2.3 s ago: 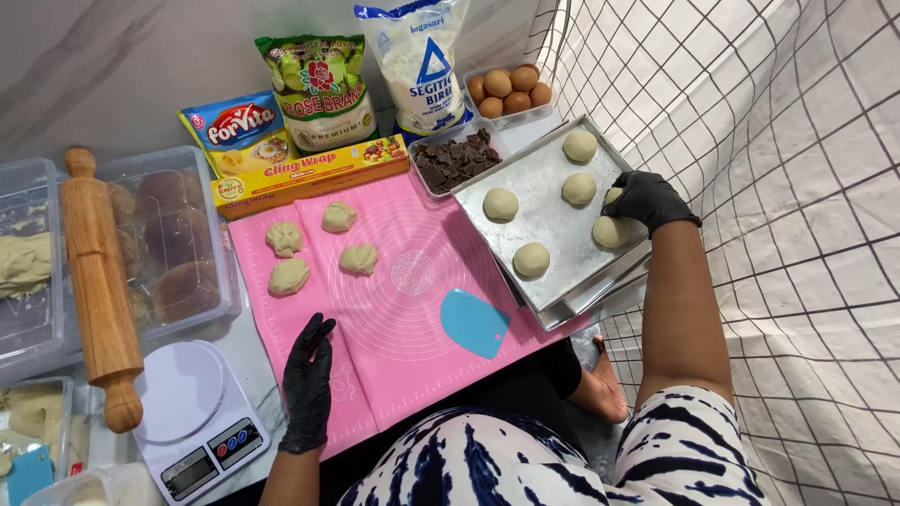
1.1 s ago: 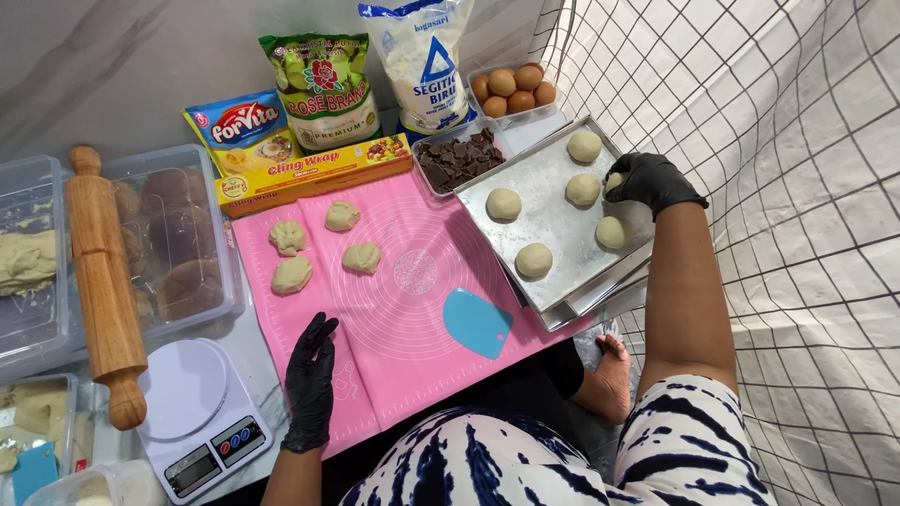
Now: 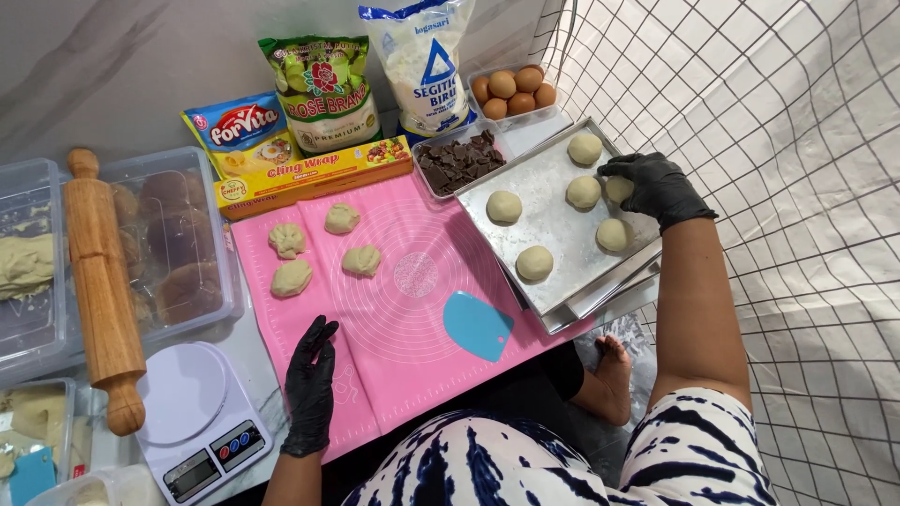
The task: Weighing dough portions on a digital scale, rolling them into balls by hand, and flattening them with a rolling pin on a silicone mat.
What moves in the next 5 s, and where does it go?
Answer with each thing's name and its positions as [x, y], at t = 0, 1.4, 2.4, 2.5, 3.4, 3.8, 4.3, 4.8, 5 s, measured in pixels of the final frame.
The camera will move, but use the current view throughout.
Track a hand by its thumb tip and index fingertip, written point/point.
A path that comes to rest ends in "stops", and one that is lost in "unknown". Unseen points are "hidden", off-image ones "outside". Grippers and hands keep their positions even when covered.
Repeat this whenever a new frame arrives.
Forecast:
smooth dough ball: [584, 193] [579, 179] [576, 179] stops
right hand: [617, 198]/[597, 170] [568, 187]/[574, 182] [604, 247]/[601, 210] [602, 246]/[597, 215] [607, 241]/[598, 191] [639, 196]/[640, 183] [609, 214]/[611, 201] [559, 190]/[567, 166] [558, 187]/[562, 183]

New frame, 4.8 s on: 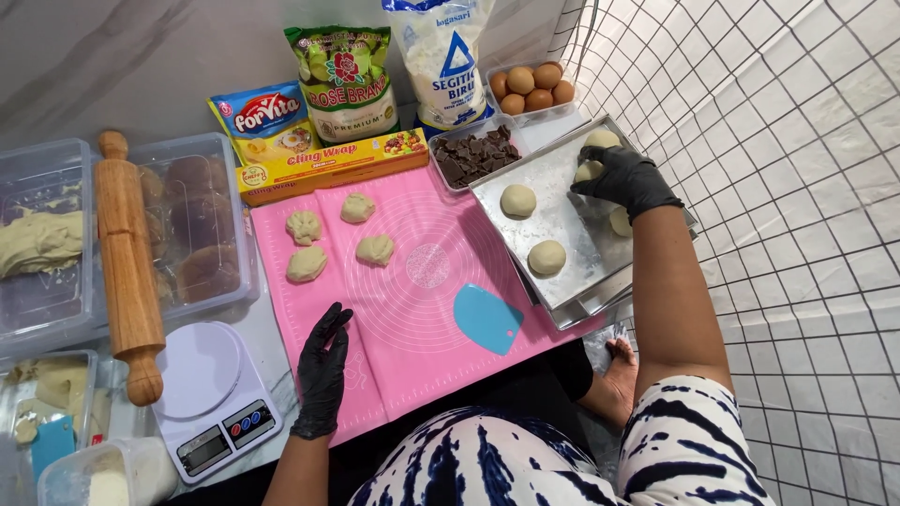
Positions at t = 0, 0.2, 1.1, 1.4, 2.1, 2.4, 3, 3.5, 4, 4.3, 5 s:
smooth dough ball: [517, 201] [517, 201] [517, 201] [517, 201] [516, 198] [513, 197] [515, 203] [521, 202] [524, 214] [524, 215] [529, 221]
right hand: [574, 188]/[583, 164] [573, 185]/[578, 181] [612, 227]/[610, 203] [609, 238]/[611, 196] [503, 225]/[512, 173] [504, 219]/[505, 195] [515, 216]/[497, 202] [516, 219]/[505, 202] [523, 236]/[514, 219] [521, 232]/[516, 221] [512, 225]/[519, 225]

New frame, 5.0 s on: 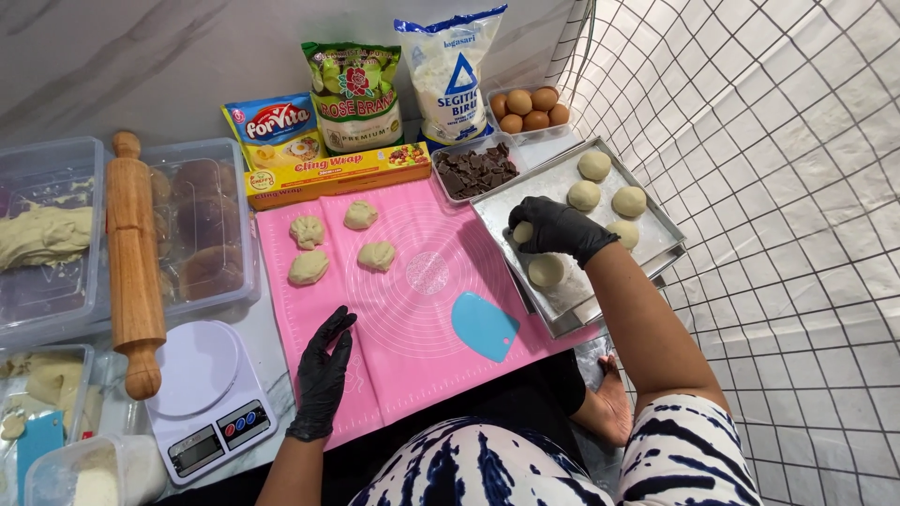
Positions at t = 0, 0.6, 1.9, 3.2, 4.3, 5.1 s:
smooth dough ball: [526, 232] [523, 235] [539, 197] stops
smooth dough ball: [546, 270] [546, 270] [546, 270] [546, 270] [548, 275] [594, 244]
right hand: [510, 236]/[516, 236] [519, 242]/[521, 238] [538, 209]/[531, 170] [555, 278]/[549, 231] [530, 293]/[529, 265] [584, 260]/[583, 229]

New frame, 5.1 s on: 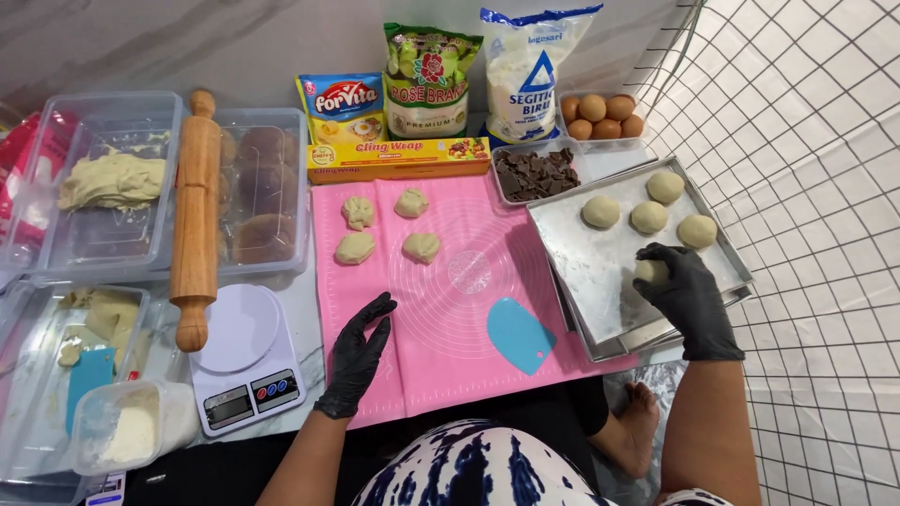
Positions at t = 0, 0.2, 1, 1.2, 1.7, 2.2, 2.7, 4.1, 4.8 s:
lumpy dough portion: [420, 247] [420, 247] [420, 247] [420, 247] [420, 247] [420, 247] [420, 247] [459, 227] [430, 313]
left hand: [386, 322]/[389, 301] [386, 322]/[387, 298] [386, 322]/[385, 298] [385, 324]/[383, 297] [384, 323]/[382, 296] [387, 320]/[382, 294] [385, 320]/[379, 292] [326, 325]/[328, 292] [341, 312]/[339, 285]
right hand: [637, 286]/[642, 253] [619, 272]/[626, 252] [689, 255]/[697, 230] [716, 238]/[735, 213] [470, 306]/[462, 274] [446, 334]/[439, 289] [442, 294]/[440, 256] [465, 218]/[462, 209] [451, 215]/[451, 197]

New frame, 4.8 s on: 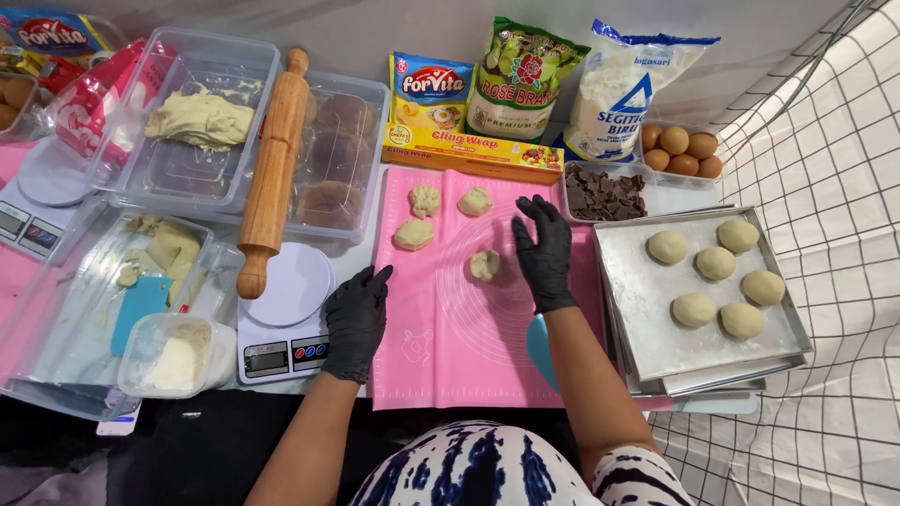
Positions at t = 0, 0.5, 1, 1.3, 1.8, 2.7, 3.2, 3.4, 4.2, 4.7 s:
lumpy dough portion: [484, 266] [484, 266] [484, 266] [484, 266] [484, 266] hidden hidden [501, 367] [477, 317] hidden
left hand: [386, 290]/[390, 264] [375, 291]/[383, 252] [372, 293]/[384, 256] [393, 296]/[392, 270] [384, 306]/[389, 270] stops
right hand: [516, 218]/[521, 200] [430, 332]/[433, 282] [473, 248]/[466, 226] [402, 190]/[415, 187] [393, 180]/[391, 181] [423, 311]/[425, 266] [514, 390]/[460, 352] [488, 375]/[483, 349] [486, 255]/[505, 215] [417, 371]/[414, 319]

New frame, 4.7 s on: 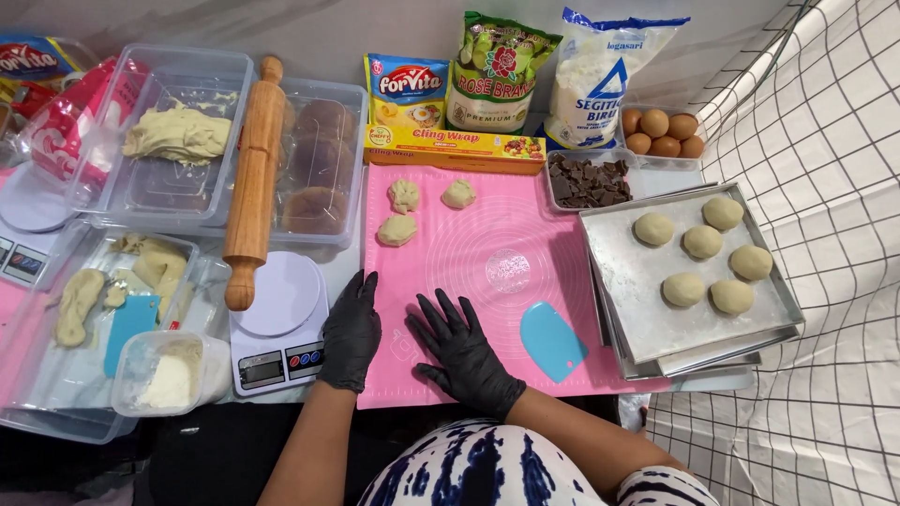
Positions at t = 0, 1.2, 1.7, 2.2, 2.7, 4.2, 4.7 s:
lumpy dough portion: hidden [490, 290] [486, 307] [482, 322] [478, 336] hidden [481, 338]
left hand: [371, 313]/[375, 272] [367, 312]/[373, 273] [369, 312]/[373, 271] [369, 311]/[372, 271] [367, 310]/[372, 270] [472, 358]/[473, 355] [436, 329]/[438, 316]
right hand: [412, 370]/[406, 319] [501, 224]/[512, 185] [417, 317]/[420, 264] [447, 381]/[441, 324] [465, 292]/[476, 247] [480, 237]/[458, 198] [486, 232]/[478, 195]

